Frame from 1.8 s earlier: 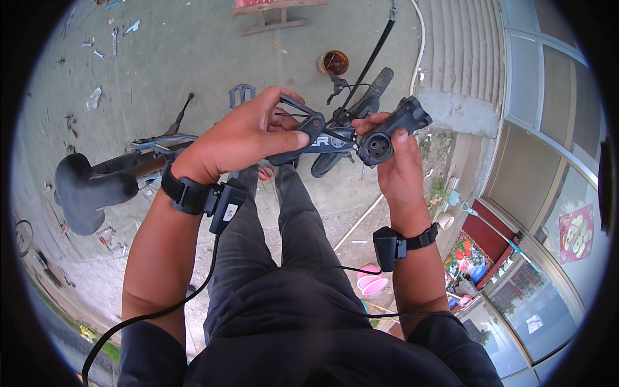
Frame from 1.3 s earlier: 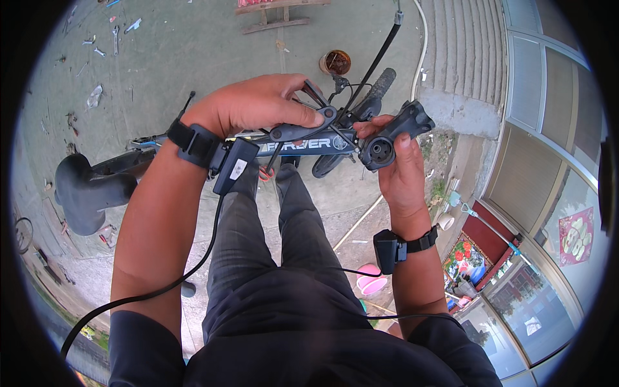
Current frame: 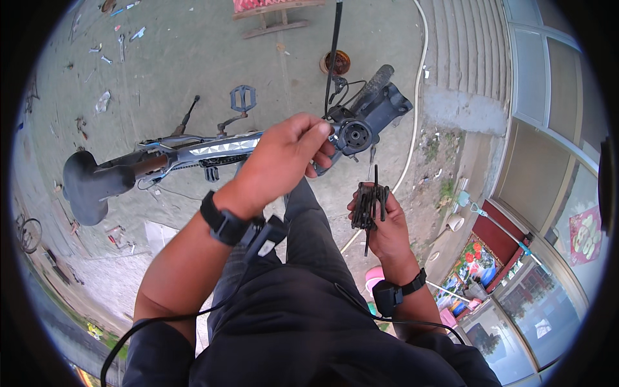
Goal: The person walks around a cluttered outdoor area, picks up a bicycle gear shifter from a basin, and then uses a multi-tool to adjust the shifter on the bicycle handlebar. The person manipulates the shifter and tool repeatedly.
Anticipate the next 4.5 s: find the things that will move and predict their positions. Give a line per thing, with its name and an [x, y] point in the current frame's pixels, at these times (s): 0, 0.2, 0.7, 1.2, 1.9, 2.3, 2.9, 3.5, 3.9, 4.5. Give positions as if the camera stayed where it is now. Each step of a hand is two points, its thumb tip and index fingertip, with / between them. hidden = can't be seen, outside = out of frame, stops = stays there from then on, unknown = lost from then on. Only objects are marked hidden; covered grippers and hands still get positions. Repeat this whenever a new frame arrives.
black folding hex multi-tool: [367, 206] [369, 207] [367, 206] [321, 197] [283, 144] [291, 132] [287, 124] [298, 107] [297, 126] [294, 143]
black bicycle handlebar stem: [373, 119] [373, 119] [373, 119] [373, 119] [375, 121] [375, 122] [376, 123] [377, 124] [374, 122] [356, 115]
left hand: [324, 128]/[329, 139] [335, 124]/[332, 144] [334, 135]/[332, 146] [304, 211]/[309, 182] [275, 158]/[280, 125] [281, 144]/[292, 117] [275, 135]/[291, 114] [303, 104]/[299, 102] [301, 130]/[297, 121] [300, 148]/[297, 140]
right hand: [374, 201]/[362, 184] [375, 203]/[362, 186] [375, 201]/[362, 185] [326, 199]/[320, 174] [355, 164]/[375, 137] [333, 159]/[354, 115] [334, 160]/[346, 124] [334, 161]/[346, 123] [333, 162]/[344, 122] [366, 166]/[341, 116]

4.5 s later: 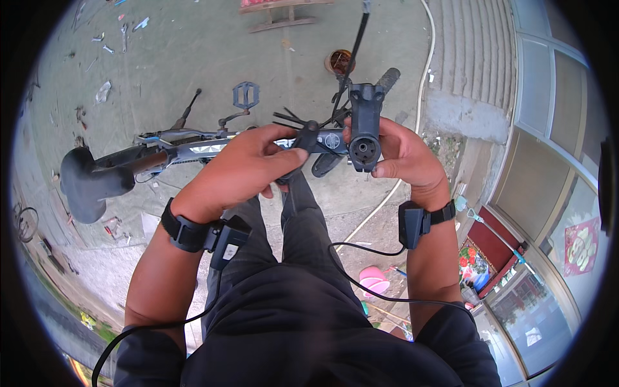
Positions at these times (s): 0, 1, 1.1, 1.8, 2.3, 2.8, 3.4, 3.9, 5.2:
black folding hex multi-tool: [300, 148] [285, 165] [283, 165] [271, 168] [273, 170] [267, 166] [270, 149] [285, 126] [305, 137]
black bicycle handlebar stem: [366, 126] [387, 134] [387, 135] [381, 135] [380, 136] [383, 137] stops
left hand: [306, 155]/[302, 145] [285, 168]/[286, 156] [283, 169]/[285, 156] [269, 170]/[274, 155] [272, 173]/[276, 158] [265, 168]/[272, 154] [268, 149]/[275, 134] [282, 128]/[286, 114] [304, 150]/[312, 124]
right hand: [372, 177]/[348, 123] [365, 181]/[358, 132] [364, 182]/[359, 134] [357, 179]/[351, 136] [354, 175]/[346, 131] [358, 178]/[349, 132] [361, 180]/[350, 135] [364, 180]/[355, 140] [364, 180]/[357, 141]

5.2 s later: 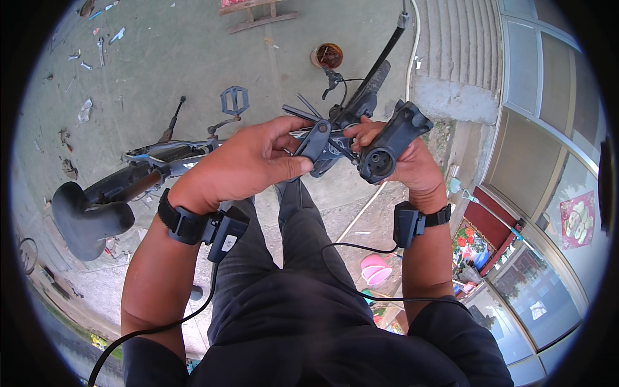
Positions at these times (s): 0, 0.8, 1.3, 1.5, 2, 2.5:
left hand: [311, 164]/[314, 132] [301, 161]/[305, 131] [308, 152]/[311, 141] [317, 143]/[310, 139] [309, 164]/[314, 124] [299, 163]/[303, 134]

